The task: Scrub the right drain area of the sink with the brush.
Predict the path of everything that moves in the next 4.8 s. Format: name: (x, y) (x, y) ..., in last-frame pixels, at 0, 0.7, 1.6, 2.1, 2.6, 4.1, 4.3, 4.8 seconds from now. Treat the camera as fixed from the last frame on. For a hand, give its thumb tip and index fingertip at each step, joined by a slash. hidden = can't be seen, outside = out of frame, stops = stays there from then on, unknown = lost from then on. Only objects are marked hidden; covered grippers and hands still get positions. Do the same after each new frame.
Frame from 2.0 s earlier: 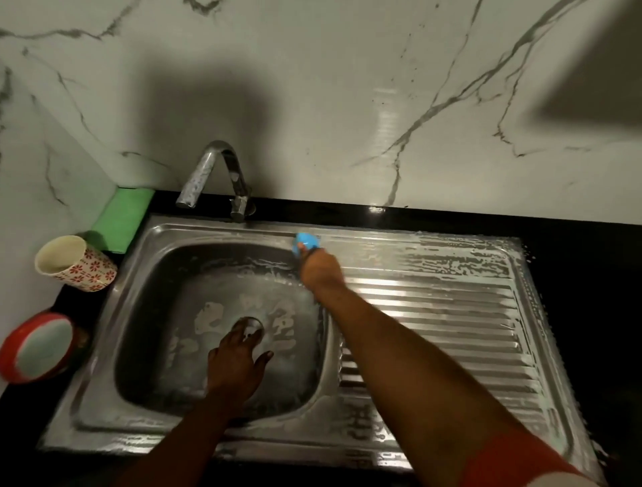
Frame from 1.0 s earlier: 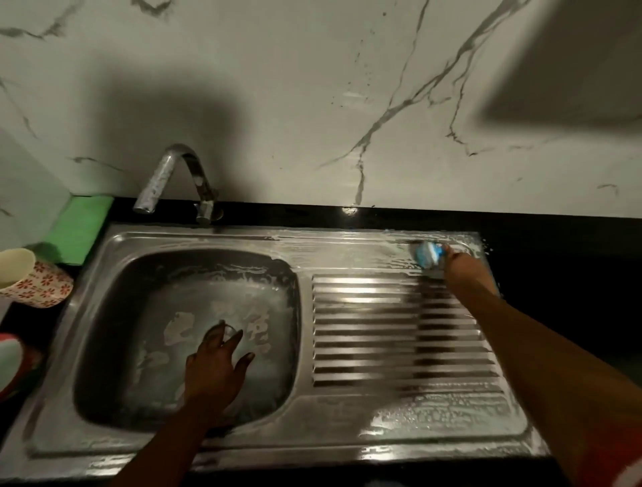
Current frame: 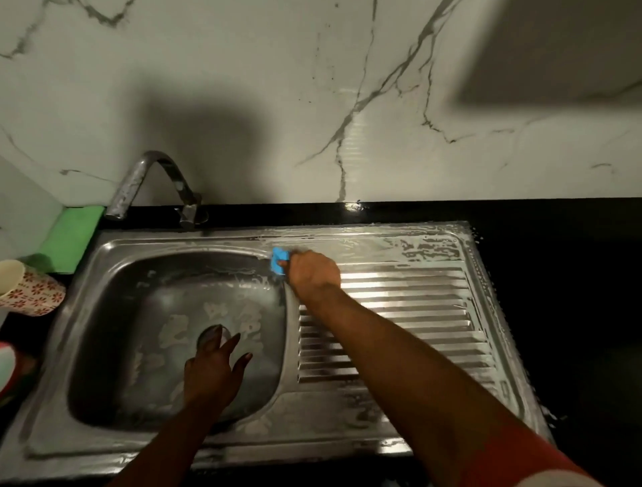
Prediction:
blue scrub brush: (281, 261) (346, 258) (397, 253) (439, 267) (310, 280) (470, 271) (416, 276) (223, 322)
left hand: (250, 352)/(239, 331) (268, 335)/(259, 317) (264, 351)/(254, 333) (245, 359)/(234, 343) (261, 348)/(252, 330) (251, 350)/(239, 331) (247, 358)/(235, 338) (134, 378)/(125, 351)
right hand: (289, 262)/(297, 266) (357, 264)/(358, 263) (407, 258)/(410, 263) (456, 276)/(458, 280) (319, 284)/(325, 284) (486, 286)/(488, 288) (424, 282)/(426, 286) (222, 333)/(239, 314)

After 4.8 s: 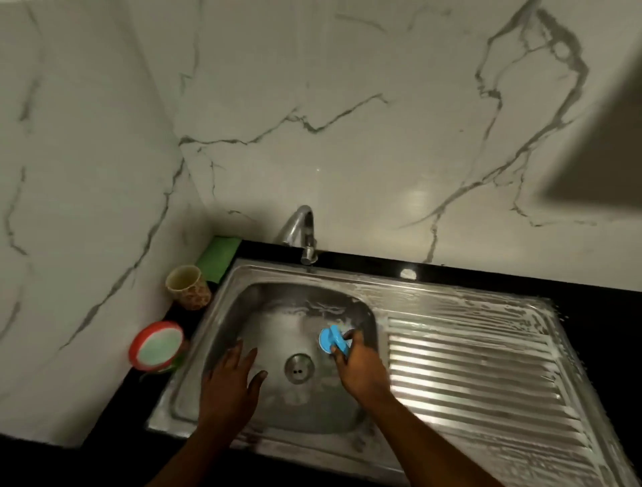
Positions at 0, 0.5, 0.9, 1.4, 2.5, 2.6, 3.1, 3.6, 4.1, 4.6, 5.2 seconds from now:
blue scrub brush: (333, 339) (145, 330) (142, 345) (190, 326) (505, 401) (438, 393) (551, 418) (579, 433) (443, 401) (381, 397) (395, 410)
left hand: (266, 368)/(257, 347) (136, 409)/(133, 382) (138, 400)/(139, 368) (176, 411)/(174, 385) (369, 393)/(364, 372) (369, 391)/(364, 372) (355, 385)/(350, 369) (346, 389)/(341, 372) (343, 383)/(340, 367) (340, 388)/(338, 373) (333, 382)/(330, 367)
right hand: (333, 348)/(345, 337) (148, 337)/(154, 313) (145, 346)/(149, 322) (185, 335)/(197, 323) (510, 408)/(514, 416) (446, 402)/(445, 403) (562, 440)/(564, 447) (597, 460)/(603, 469) (452, 413)/(457, 420) (395, 407)/(392, 410) (411, 421)/(408, 421)

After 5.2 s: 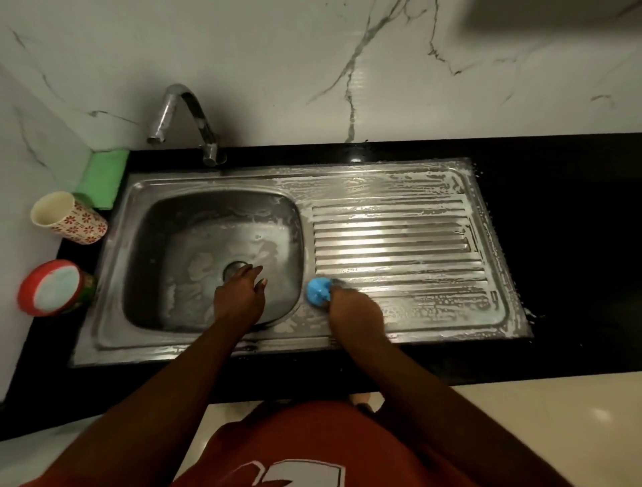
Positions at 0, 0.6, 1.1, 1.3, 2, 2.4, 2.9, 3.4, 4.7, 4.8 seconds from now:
blue scrub brush: (320, 291) (331, 258) (346, 251) (372, 246) (422, 228) (326, 238) (416, 220) (466, 187) (389, 219) (455, 216)
left hand: (262, 280)/(260, 267) (284, 268)/(279, 256) (289, 275)/(285, 264) (279, 267)/(275, 256) (274, 274)/(270, 263) (285, 271)/(281, 260) (276, 275)/(272, 264) (266, 278)/(262, 267) (284, 267)/(279, 256) (280, 271)/(276, 260)
right hand: (334, 297)/(334, 297) (342, 264)/(343, 271) (356, 255)/(359, 262) (376, 252)/(383, 257) (435, 238)/(439, 245) (338, 245)/(339, 250) (420, 227)/(426, 237) (468, 202)/(479, 207) (399, 227)/(403, 234) (464, 231)/(468, 236)

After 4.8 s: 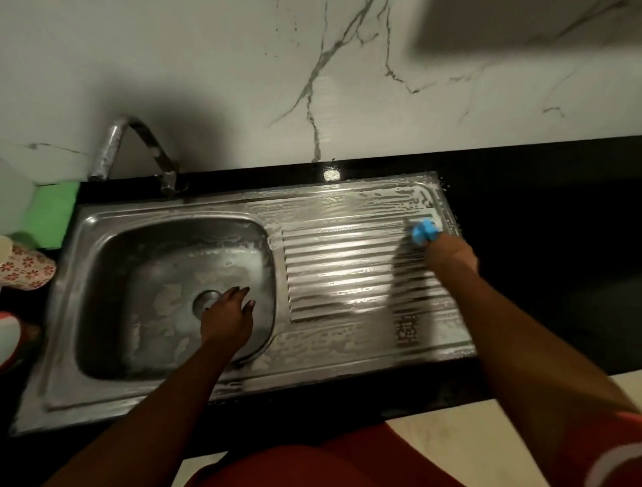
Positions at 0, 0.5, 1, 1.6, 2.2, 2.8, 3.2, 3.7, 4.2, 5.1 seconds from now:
blue scrub brush: (425, 232) (300, 256) (392, 259) outside outside (229, 289) (443, 243) (311, 251) (286, 271) (313, 226)
left hand: (251, 302)/(246, 290) (237, 311)/(231, 295) (121, 376)/(107, 357) outside outside (158, 357)/(149, 318) (266, 311)/(254, 284) (262, 304)/(248, 286) (250, 297)/(240, 285) (236, 300)/(227, 288)
right hand: (434, 248)/(439, 251) (298, 263)/(305, 258) (395, 278)/(405, 280) outside outside (223, 297)/(250, 297) (443, 250)/(457, 258) (319, 256)/(322, 255) (301, 277)/(302, 277) (315, 233)/(324, 236)

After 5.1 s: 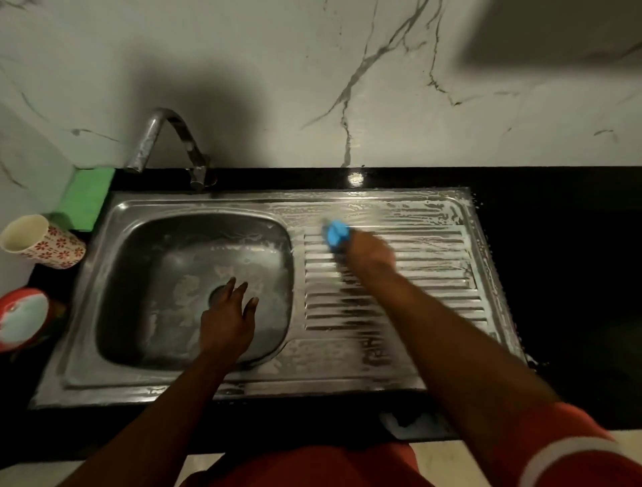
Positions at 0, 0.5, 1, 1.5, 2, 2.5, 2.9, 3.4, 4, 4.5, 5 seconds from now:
blue scrub brush: (337, 234) (342, 248) (455, 274) (294, 262) (284, 355) (287, 286) (291, 238) (295, 350) (280, 330) outside (2, 295)
left hand: (253, 301)/(245, 287) (251, 313)/(243, 297) (230, 316)/(223, 302) (223, 314)/(217, 300) (208, 308)/(202, 293) (211, 306)/(207, 290) (216, 305)/(212, 289) (214, 317)/(206, 297) (151, 323)/(141, 298) (24, 382)/(17, 349) (49, 378)/(40, 341)
right hand: (338, 242)/(347, 244) (347, 258)/(353, 259) (464, 294)/(469, 294) (307, 271)/(312, 265) (296, 360)/(299, 349) (302, 290)/(305, 289) (304, 242)/(309, 243) (307, 358)/(310, 345) (292, 342)/(299, 339) outside outside/(38, 288)

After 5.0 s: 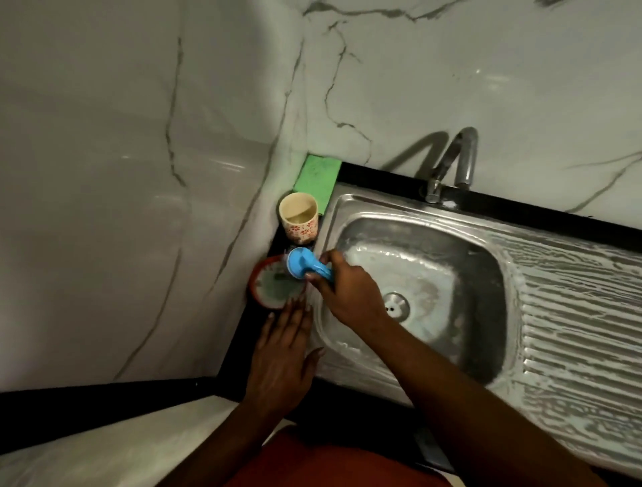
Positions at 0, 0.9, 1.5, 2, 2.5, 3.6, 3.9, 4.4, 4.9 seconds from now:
blue scrub brush: (306, 264) (416, 209) (395, 210) (401, 210) (437, 220) (401, 199) (367, 199) (461, 221) (347, 189)
left hand: (317, 347)/(306, 309) (391, 311)/(380, 279) (385, 315)/(375, 285) (378, 321)/(368, 289) (370, 330)/(362, 295) (373, 340)/(366, 305) (373, 340)/(363, 311) (384, 345)/(375, 310) (371, 337)/(361, 305)
right hand: (309, 273)/(324, 264) (417, 215)/(414, 230) (396, 219)/(395, 231) (398, 215)/(394, 228) (432, 224)/(433, 241) (405, 199)/(410, 218) (365, 203)/(371, 216) (461, 229)/(470, 241) (346, 189)/(356, 204)

